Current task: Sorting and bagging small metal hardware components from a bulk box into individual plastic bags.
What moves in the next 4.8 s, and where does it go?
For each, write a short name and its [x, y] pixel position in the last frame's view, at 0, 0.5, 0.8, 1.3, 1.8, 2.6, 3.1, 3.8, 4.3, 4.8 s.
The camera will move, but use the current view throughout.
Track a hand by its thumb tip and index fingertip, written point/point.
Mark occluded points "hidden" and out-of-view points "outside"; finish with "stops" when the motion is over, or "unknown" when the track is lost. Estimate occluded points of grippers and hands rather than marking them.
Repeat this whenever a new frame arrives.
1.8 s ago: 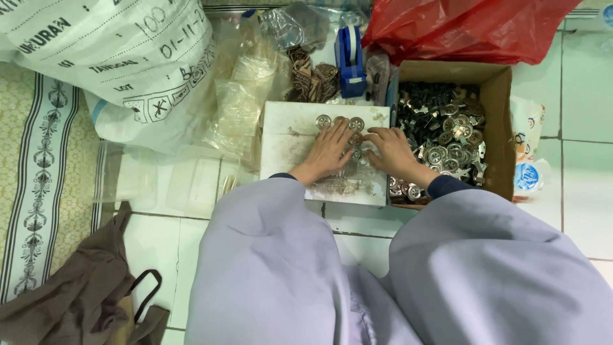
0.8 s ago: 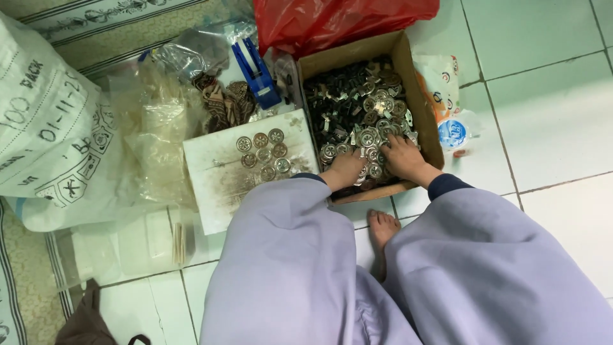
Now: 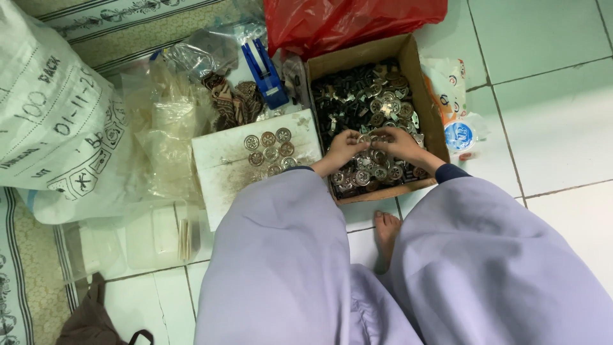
round metal disc: [365, 140] [315, 145] [284, 159] [262, 168] stops
round metal disc: hidden hidden hidden hidden hidden hidden hidden hidden [364, 137] [279, 134]
left hand: [369, 144]/[362, 137] [315, 147]/[311, 142] [283, 163]/[279, 160] [261, 171]/[256, 168] [266, 180]/[261, 162] [316, 153]/[323, 132] [375, 169]/[379, 149] [359, 155]/[359, 151] [366, 141]/[365, 134] [283, 135]/[283, 129]
right hand: [371, 144]/[373, 133] [322, 145]/[320, 142] [291, 158]/[291, 154] [273, 168]/[270, 161] [282, 175]/[270, 162] [339, 124]/[340, 100] [382, 172]/[376, 147] [387, 154]/[380, 142] [367, 143]/[369, 143] [321, 137]/[320, 128]

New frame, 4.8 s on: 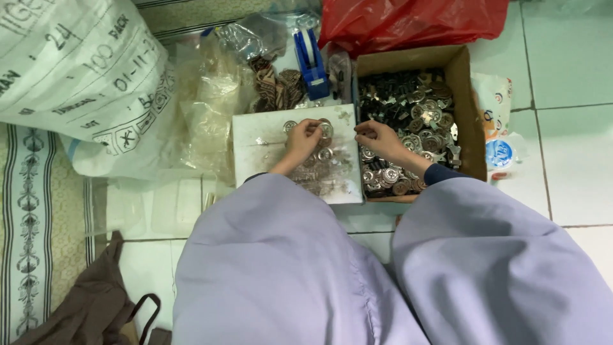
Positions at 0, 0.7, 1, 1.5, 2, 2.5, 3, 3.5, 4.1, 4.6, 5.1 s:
clear plastic bag: hidden hidden hidden hidden hidden hidden [205, 142] [249, 138] [260, 133] stops
round metal disc: [314, 128] [279, 141] [280, 139] [274, 140] stops
left hand: [319, 130]/[319, 124] [275, 141]/[273, 136] [280, 143]/[279, 131] [265, 141]/[258, 121] [218, 153]/[216, 150] [215, 154]/[211, 143] [214, 149]/[214, 144] [247, 138]/[235, 124] [289, 139]/[283, 128] [290, 151]/[288, 139] [251, 138]/[251, 141]
right hand: [358, 138]/[357, 129] [306, 152]/[302, 134] [300, 155]/[294, 134] [279, 151]/[277, 132] [230, 154]/[229, 139] [223, 157]/[225, 143] [227, 137]/[212, 119] [279, 129]/[272, 125] [282, 132]/[287, 139] [287, 146]/[296, 147] [279, 123]/[279, 123]

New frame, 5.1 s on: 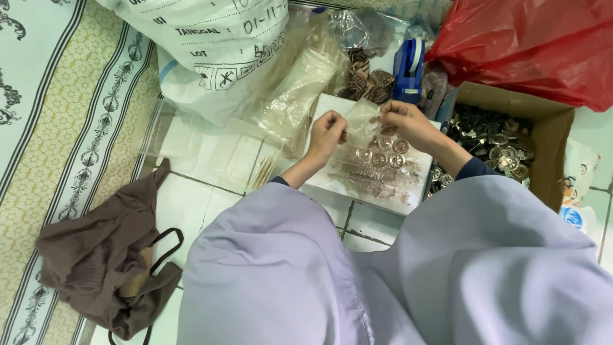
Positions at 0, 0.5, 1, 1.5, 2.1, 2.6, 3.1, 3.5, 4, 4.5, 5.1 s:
clear plastic bag: [358, 125] [282, 96] [358, 137] [358, 129] [358, 124] [332, 112] [371, 135] [373, 133] [352, 125] [353, 124] [364, 138]
round metal disc: [369, 137] [369, 137] [369, 137] [369, 137] [369, 137] [369, 140] [380, 129] [393, 116] [349, 130] hidden hidden
round metal disc: [357, 133] [357, 133] [369, 127] [383, 119] hidden hidden hidden hidden hidden hidden hidden
left hand: [346, 123]/[344, 126] [265, 85]/[266, 85] [355, 135]/[354, 123] [351, 129]/[350, 126] [349, 121]/[347, 117] [320, 109]/[315, 109] [368, 127]/[365, 124] [369, 123]/[366, 121] [343, 115]/[340, 115] [343, 116]/[339, 115] [363, 129]/[360, 127]
right hand: [379, 118]/[378, 118] [371, 131]/[372, 125] [363, 145]/[367, 133] [388, 118]/[388, 118] [372, 109]/[374, 116] [370, 141]/[379, 135] [372, 143]/[375, 136] [396, 113]/[403, 114] [386, 92]/[387, 102] [374, 126]/[383, 119] [373, 125]/[375, 116]

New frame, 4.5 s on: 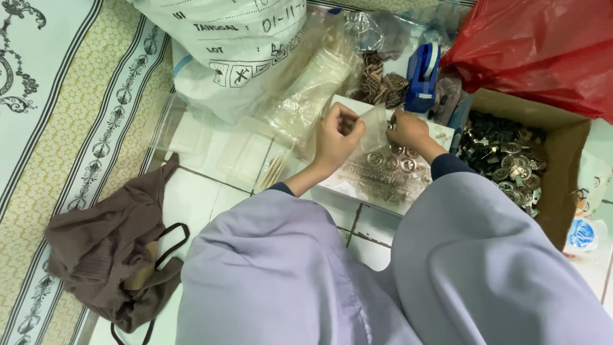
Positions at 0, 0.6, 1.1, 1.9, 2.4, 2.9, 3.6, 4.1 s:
clear plastic bag: [371, 129] [379, 143] [375, 140] [354, 120] [378, 135] [390, 144] [367, 132] [353, 114]
round metal disc: [391, 125] [383, 125] [402, 115] hidden hidden hidden hidden hidden
round metal disc: [376, 159] [376, 159] [376, 159] [376, 159] [377, 158] [424, 125] hidden hidden
left hand: [361, 121]/[357, 119] [378, 134]/[375, 132] [372, 133]/[368, 130] [344, 109]/[340, 108] [375, 126]/[370, 123] [386, 139]/[384, 135] [360, 122]/[358, 119] [356, 118]/[352, 114]
right hand: [387, 130]/[395, 123] [386, 129]/[388, 120] [404, 109]/[410, 110] [396, 126]/[398, 123] [372, 163]/[377, 151] [421, 115]/[425, 119] [404, 121]/[407, 121] [392, 157]/[393, 135]

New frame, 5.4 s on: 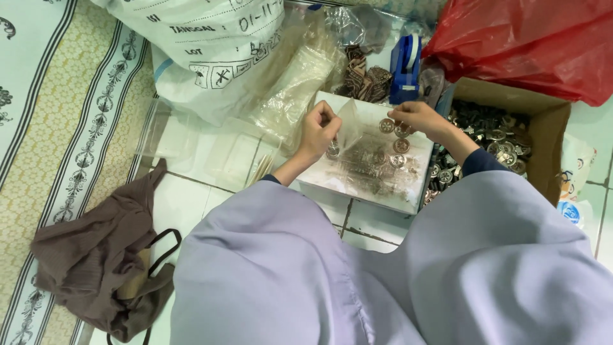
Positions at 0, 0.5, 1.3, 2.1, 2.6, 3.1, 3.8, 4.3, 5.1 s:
clear plastic bag: [346, 127] [354, 124] [371, 138] [350, 120] [385, 132] [383, 135] [349, 104] [392, 135] [374, 121]
round metal disc: [387, 126] [387, 126] hidden [389, 122] [401, 111] [388, 136] hidden hidden hidden
round metal disc: [401, 146] [401, 146] [401, 146] [401, 146] hidden hidden [400, 142] [410, 136] hidden
round metal disc: [379, 157] [379, 155] [387, 138] hidden hidden hidden hidden hidden hidden
left hand: [337, 120]/[336, 122] [344, 120]/[342, 127] [373, 136]/[371, 142] [343, 111]/[341, 122] [384, 128]/[379, 138] [380, 127]/[378, 138] [341, 95]/[341, 112] [394, 130]/[387, 138] [367, 112]/[361, 123]
right hand: [391, 113]/[393, 119] [376, 163]/[381, 147] [389, 134]/[392, 135] [387, 129]/[396, 117] [400, 111]/[402, 115] [403, 125]/[406, 131] [393, 149]/[408, 139] [403, 140]/[404, 138] [408, 93]/[412, 108]

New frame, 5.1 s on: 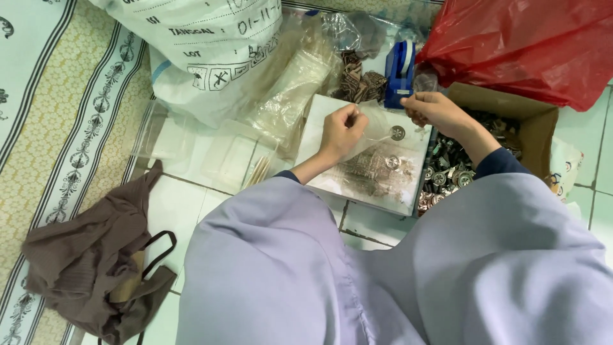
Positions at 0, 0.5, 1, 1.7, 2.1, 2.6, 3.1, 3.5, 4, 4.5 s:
clear plastic bag: [369, 127] [363, 124] [384, 141] [375, 125] [363, 110] [378, 130] [374, 130] [387, 110] [424, 73] [390, 105]
round metal disc: [397, 132] [397, 130] [407, 123] hidden hidden hidden hidden hidden hidden hidden
round metal disc: [393, 162] [393, 162] [393, 162] [393, 162] [392, 160] [406, 128] hidden hidden hidden hidden
left hand: [363, 117]/[356, 129] [355, 114]/[352, 124] [385, 139]/[376, 145] [366, 116]/[361, 126] [357, 103]/[350, 120] [374, 122]/[368, 133] [372, 119]/[367, 131] [375, 105]/[378, 119] [380, 110]/[363, 93] [378, 124]/[371, 113]
right hand: [402, 99]/[406, 114] [395, 140]/[403, 124] [406, 129]/[407, 130] [404, 112]/[406, 123] [391, 170]/[396, 154] [403, 128]/[409, 131] [395, 118]/[400, 124] [375, 166]/[376, 138] [398, 113]/[388, 112] [399, 125]/[391, 116]

